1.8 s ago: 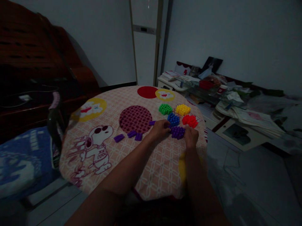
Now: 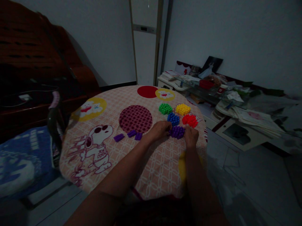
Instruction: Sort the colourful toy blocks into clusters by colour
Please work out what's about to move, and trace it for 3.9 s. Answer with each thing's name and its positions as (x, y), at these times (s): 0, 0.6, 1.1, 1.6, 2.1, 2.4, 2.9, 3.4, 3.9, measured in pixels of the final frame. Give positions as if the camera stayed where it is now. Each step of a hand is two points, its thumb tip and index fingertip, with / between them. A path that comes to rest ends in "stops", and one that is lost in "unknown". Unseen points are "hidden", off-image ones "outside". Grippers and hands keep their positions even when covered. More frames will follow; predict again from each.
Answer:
purple toy block: (132, 134) (132, 134) (132, 134) (155, 127) (168, 127) (175, 131) (179, 131) hidden hidden
purple toy block: (138, 136) (138, 136) (138, 136) (148, 140) (149, 141) (149, 141) (149, 141) (149, 139) (168, 132)
left hand: (167, 133)/(170, 131) (163, 129)/(166, 127) (131, 137)/(132, 130) (153, 131)/(157, 127) (166, 130)/(171, 126) (173, 136)/(176, 133) (177, 137)/(179, 135) (147, 143)/(148, 139) (164, 133)/(166, 132)

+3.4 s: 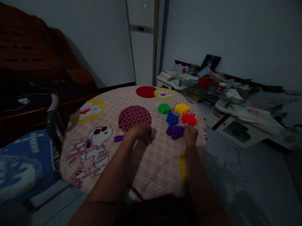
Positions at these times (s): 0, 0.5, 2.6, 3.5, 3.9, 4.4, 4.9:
purple toy block: (148, 139) (167, 131) hidden hidden hidden hidden hidden
purple toy block: (118, 138) (118, 138) (136, 137) (166, 130) hidden hidden hidden
cluster of purple blocks: (175, 132) (175, 132) (175, 132) (175, 132) (175, 132) (175, 132) (177, 126)
left hand: (147, 143)/(148, 139) (164, 133)/(166, 132) (137, 132)/(139, 130) (165, 125)/(168, 126) (166, 126)/(168, 125) (163, 125)/(165, 125) (180, 140)/(181, 128)
right hand: (187, 124)/(183, 131) (187, 124)/(183, 131) (188, 124)/(182, 128) (188, 124)/(182, 129) (186, 125)/(182, 131) (186, 127)/(183, 132) (202, 126)/(199, 127)

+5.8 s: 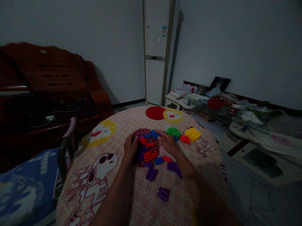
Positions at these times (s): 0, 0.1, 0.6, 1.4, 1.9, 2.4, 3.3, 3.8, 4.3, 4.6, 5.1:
cluster of green blocks: (173, 133) (173, 133) (167, 136) (155, 151) hidden hidden hidden hidden hidden hidden hidden
cluster of yellow blocks: (193, 134) (195, 133) (174, 136) (154, 139) hidden hidden hidden hidden hidden hidden hidden
pile of mixed colourful blocks: hidden hidden hidden (152, 151) (151, 153) (152, 150) (150, 150) (147, 148) (143, 148) stops
left hand: (136, 137)/(136, 132) (138, 137)/(136, 132) (143, 138)/(142, 135) (150, 138)/(148, 133) (149, 144)/(150, 138) (137, 140)/(138, 138) (155, 143)/(154, 133) (153, 149)/(158, 141) (133, 139)/(133, 131) (129, 136)/(131, 131) (129, 135)/(129, 132)
right hand: (158, 138)/(154, 132) (178, 130)/(177, 126) (171, 131)/(171, 130) (158, 127)/(154, 124) (132, 136)/(134, 141) (160, 131)/(161, 135) (179, 145)/(180, 137) (171, 175)/(170, 156) (153, 141)/(151, 136) (142, 132)/(143, 131) (161, 138)/(161, 141)

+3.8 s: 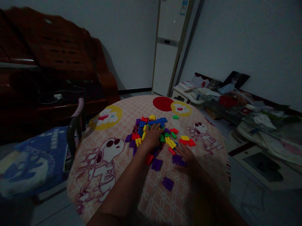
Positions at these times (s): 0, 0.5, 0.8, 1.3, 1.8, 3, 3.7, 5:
pile of mixed colourful blocks: (153, 138) (149, 137) (148, 138) (150, 139) (152, 138) (148, 137) (146, 134) (146, 131)
left hand: (159, 140)/(164, 133) (140, 127)/(140, 119) (136, 124)/(138, 119) (136, 123)/(136, 120) (136, 123)/(136, 122) (188, 158)/(188, 160) (167, 147)/(170, 144) (143, 119)/(144, 120)
right hand: (175, 167)/(175, 149) (159, 132)/(157, 127) (149, 122)/(149, 121) (169, 130)/(168, 133) (171, 136)/(171, 130) (174, 122)/(172, 121) (177, 123)/(175, 125) (173, 123)/(172, 125)

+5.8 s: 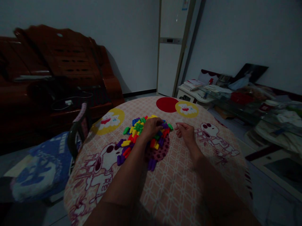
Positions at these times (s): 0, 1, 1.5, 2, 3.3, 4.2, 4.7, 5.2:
pile of mixed colourful blocks: (144, 134) (144, 134) (144, 134) (144, 134) (144, 134) (144, 134) (146, 136) (152, 134)
purple toy block: hidden (192, 123) (184, 125) stops
purple toy block: hidden hidden hidden hidden (192, 121) (188, 127) stops
left hand: (161, 127)/(163, 124) (157, 130)/(159, 129) (161, 136)/(163, 134) (156, 141)/(160, 140) (161, 121)/(160, 119) (124, 124)/(124, 122) (138, 127)/(139, 125) (148, 123)/(149, 124)
right hand: (177, 125)/(175, 125) (193, 124)/(193, 124) (185, 126)/(186, 124) (186, 128)/(185, 125) (192, 122)/(191, 122) (196, 122)/(193, 126) (154, 141)/(151, 136) (142, 155)/(139, 151)

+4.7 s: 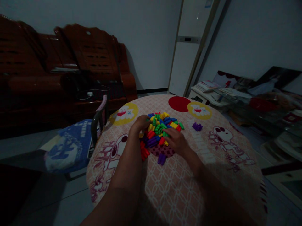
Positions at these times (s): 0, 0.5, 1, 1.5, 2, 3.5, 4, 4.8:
pile of mixed colourful blocks: (158, 131) (164, 130) (165, 130) (163, 131) (162, 130) (162, 130) (161, 130) (164, 134)
purple toy block: hidden hidden (155, 148) (207, 126) (202, 129) stops
left hand: (150, 122)/(151, 120) (160, 119)/(161, 120) (168, 119)/(170, 117) (161, 117)/(162, 115) (153, 116)/(153, 114) (113, 105)/(117, 103) (125, 108)/(127, 108) (152, 119)/(151, 118)
right hand: (166, 136)/(162, 131) (152, 149)/(150, 144) (154, 152)/(153, 145) (208, 127)/(209, 124) (203, 130)/(203, 126) (134, 149)/(131, 147) (155, 142)/(152, 141) (177, 133)/(175, 131)

